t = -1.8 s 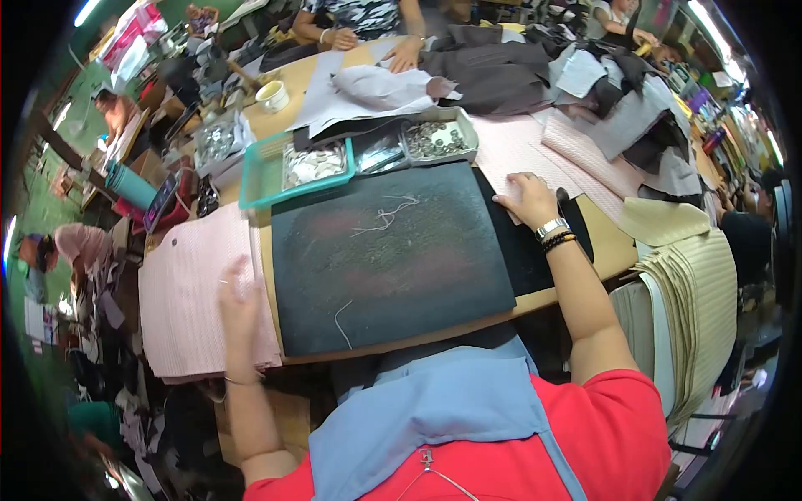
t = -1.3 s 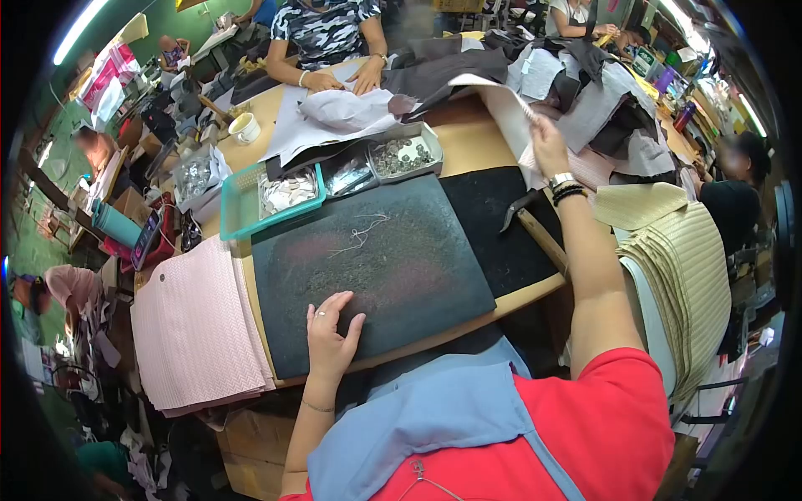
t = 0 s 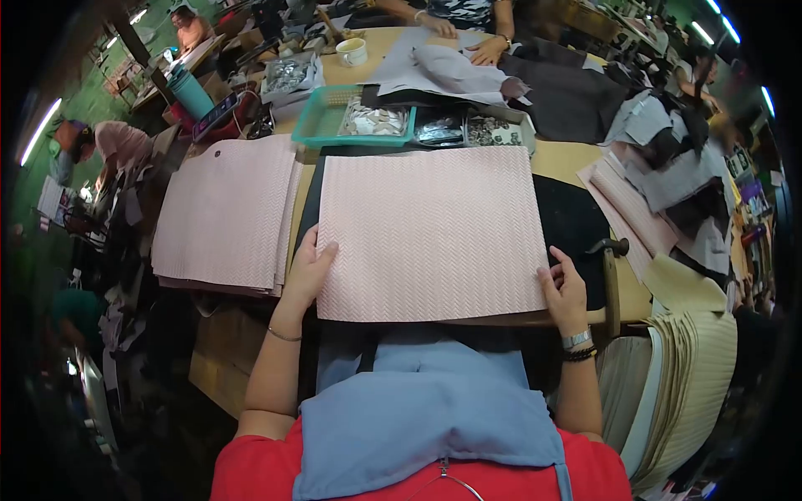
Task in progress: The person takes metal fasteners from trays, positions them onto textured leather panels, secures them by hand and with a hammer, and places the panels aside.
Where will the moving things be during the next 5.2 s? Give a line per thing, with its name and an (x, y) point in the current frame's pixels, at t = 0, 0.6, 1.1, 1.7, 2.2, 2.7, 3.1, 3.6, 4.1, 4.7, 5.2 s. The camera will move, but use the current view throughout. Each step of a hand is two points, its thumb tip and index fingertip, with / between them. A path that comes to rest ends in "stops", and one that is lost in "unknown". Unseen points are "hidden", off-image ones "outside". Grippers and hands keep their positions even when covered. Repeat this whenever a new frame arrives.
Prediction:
metal snap fastener: hidden hidden hidden hidden (543, 146) (544, 169) (538, 173) (527, 178) (537, 175) (455, 194) (443, 189)
left hand: (336, 243)/(329, 223) (346, 218)/(337, 184) (459, 140)/(460, 127) (491, 140)/(490, 140) (543, 146)/(539, 147) (482, 136)/(477, 131) (496, 127)/(492, 126) (528, 173)/(526, 180) (472, 217)/(472, 203) (447, 198)/(449, 196) (439, 191)/(442, 192)
right hand: (543, 271)/(552, 251) (564, 299)/(549, 269) (558, 244)/(559, 229) (553, 164)/(549, 159) (578, 159)/(560, 162) (546, 171)/(543, 169) (541, 176)/(539, 172) (534, 182)/(532, 168) (535, 180)/(537, 170) (461, 199)/(456, 187) (449, 196)/(444, 184)

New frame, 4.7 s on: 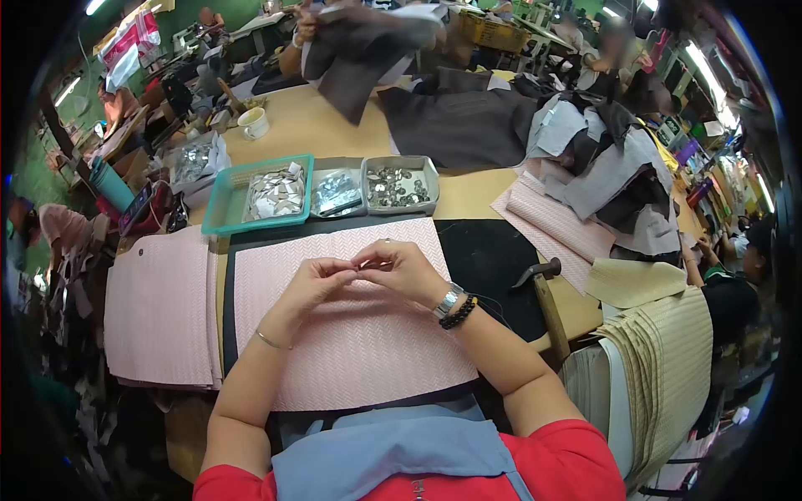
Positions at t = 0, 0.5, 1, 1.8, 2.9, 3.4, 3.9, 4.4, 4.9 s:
pink woven-texture leather panel: (355, 318) (355, 318) (349, 318) (352, 314) (355, 338) (358, 348) stops
metal snap fastener: (356, 267) (345, 264) (345, 245) (328, 244) (339, 327) hidden hidden hidden hidden
small white backing square: hidden hidden hidden hidden hidden hidden (289, 197) (270, 186) (338, 311)
left hand: (350, 272)/(354, 268) (341, 266)/(345, 265) (322, 247)/(314, 234) (321, 237)/(318, 242) (334, 329)/(334, 316) (338, 320)/(335, 319) (339, 319)/(334, 319) (338, 320)/(333, 317) (330, 319)/(326, 294)
right hand: (360, 273)/(354, 262) (350, 271)/(343, 259) (346, 251)/(345, 240) (333, 252)/(334, 244) (357, 344)/(347, 335) (337, 197)/(344, 192) (283, 192)/(290, 189) (267, 191)/(268, 190) (346, 309)/(345, 306)

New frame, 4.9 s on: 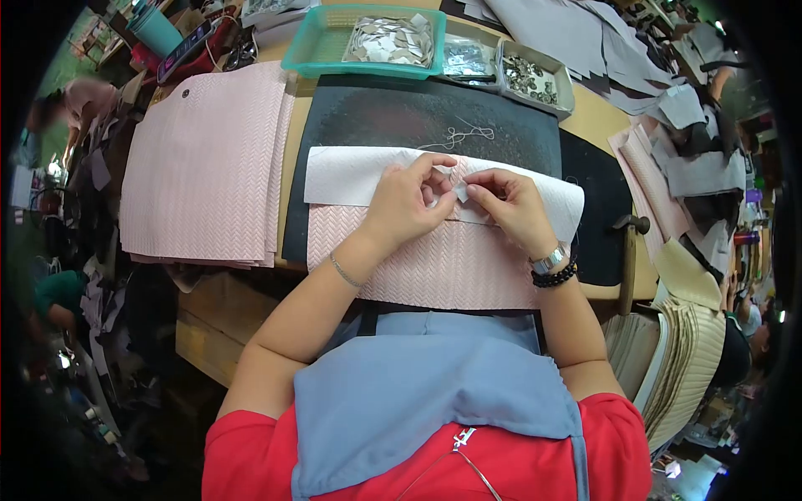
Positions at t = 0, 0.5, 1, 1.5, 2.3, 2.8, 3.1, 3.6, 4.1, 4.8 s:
wooden-handled hammer: (628, 257) (628, 257) (628, 257) (628, 257) (628, 257) (628, 257) (628, 257) (628, 257) (636, 245) (513, 224)
small metal washer: hidden hidden hidden hidden (476, 58) (473, 96) (454, 193) stops
left hand: (450, 199)/(453, 167) (447, 199)/(449, 182) (444, 197)/(448, 170) (454, 204)/(452, 199) (444, 205)/(453, 186) (444, 204)/(450, 181) (441, 201)/(448, 165) (449, 208)/(456, 198) (452, 205)/(453, 198) (446, 204)/(443, 198)
right hand: (471, 192)/(466, 188) (466, 198)/(472, 188) (464, 194)/(472, 186) (484, 96)/(487, 91) (476, 61)/(475, 54) (477, 98)/(476, 88) (462, 194)/(461, 180) (575, 190)/(576, 181) (627, 253)/(624, 247) (517, 260)/(523, 212)

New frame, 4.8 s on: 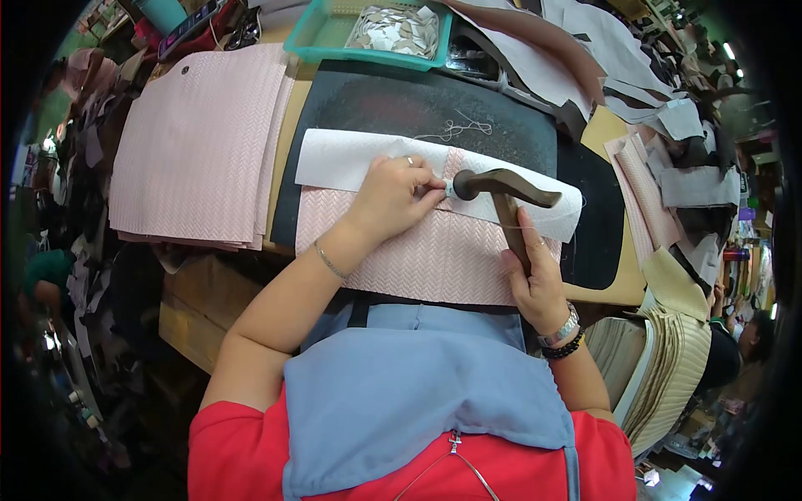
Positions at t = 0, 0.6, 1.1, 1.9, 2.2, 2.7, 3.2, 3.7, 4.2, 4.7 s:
pink woven-texture leather panel: (434, 225) (432, 231) (430, 232) (432, 196) (407, 171) (211, 149) (195, 148) stops
pink woven-texture leather panel: (648, 194) (648, 194) (648, 194) (648, 194) (648, 194) (648, 194) (648, 194) (654, 164) (585, 173) (472, 181)
wooden-handled hammer: (508, 218) (498, 211) (502, 222) (605, 232) stops
metal snap fastener: hidden hidden hidden (457, 106) (444, 82) (190, 75) stops
left hand: (440, 195)/(438, 190) (447, 214)/(442, 141) (446, 217)/(438, 132) (325, 152)/(319, 142) (264, 133)/(271, 117) (176, 140)/(138, 131) (389, 207)/(376, 160) (417, 232)/(412, 192) (371, 189)/(365, 124) (384, 182)/(375, 160)
right hand: (509, 255)/(517, 207) (510, 241)/(497, 190) (512, 255)/(506, 207) (499, 247)/(504, 224) (482, 246)/(489, 213) (516, 234)/(520, 216) (607, 181)/(609, 170) (673, 161)/(673, 164) (695, 149)/(668, 119) (631, 196)/(640, 196)

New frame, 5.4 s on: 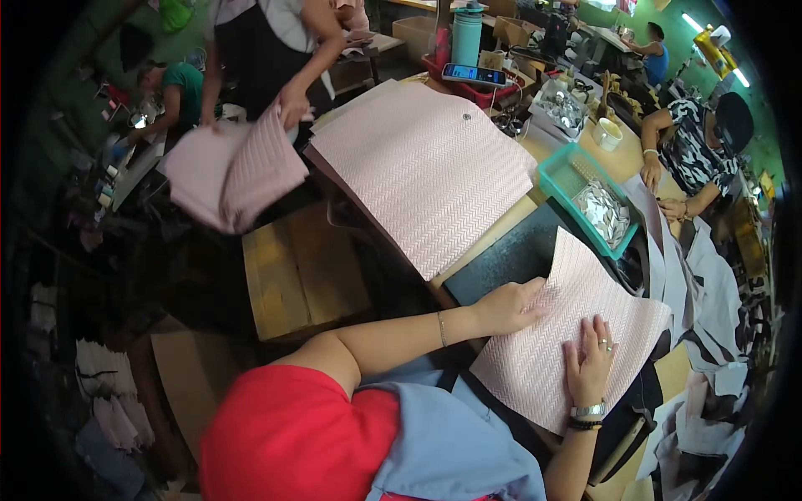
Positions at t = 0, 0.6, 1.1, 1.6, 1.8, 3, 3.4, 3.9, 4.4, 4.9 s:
pink woven-texture leather panel: (570, 332) (570, 334) (571, 336) (567, 338) (569, 341) (566, 351) (564, 349) (558, 333) (561, 331) (566, 341)
left hand: (543, 315)/(543, 290) (521, 228)/(509, 186) (547, 324)/(556, 282) (543, 283)/(540, 244) (542, 310)/(556, 273) (542, 321)/(557, 293) (545, 316)/(557, 276) (402, 239)/(378, 223) (414, 213)/(421, 212) (507, 329)/(503, 277)
right hand: (572, 347)/(588, 323) (574, 347)/(589, 328) (574, 347)/(588, 329) (575, 347)/(588, 329) (575, 347)/(589, 329) (576, 346)/(588, 328) (577, 345)/(588, 328) (578, 345)/(588, 327) (577, 345)/(587, 327) (638, 358)/(650, 352)

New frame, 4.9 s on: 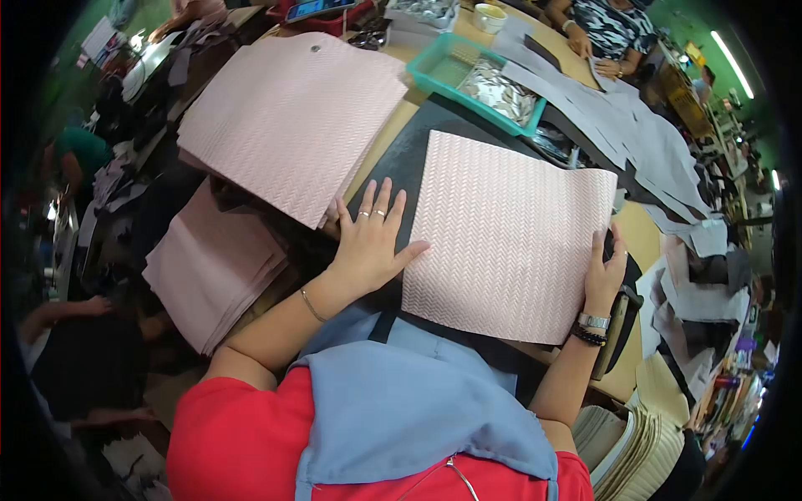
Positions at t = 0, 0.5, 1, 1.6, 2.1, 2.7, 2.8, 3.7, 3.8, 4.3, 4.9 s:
pink woven-texture leather panel: (508, 238) (506, 243) (498, 248) (495, 238) (487, 246) (479, 238) stops
left hand: (424, 249)/(399, 194) (437, 253)/(459, 219) (397, 202)/(421, 175) (330, 142)/(299, 122) (420, 214)/(414, 168) (427, 212)/(425, 175) (427, 212)/(425, 178) (266, 280)/(264, 302) (262, 275)/(265, 296) (237, 271)/(256, 265) (232, 272)/(247, 260)
right hand: (595, 236)/(607, 226) (592, 238)/(572, 231) (607, 260)/(605, 252) (582, 296)/(590, 285) (579, 297)/(586, 291) unknown

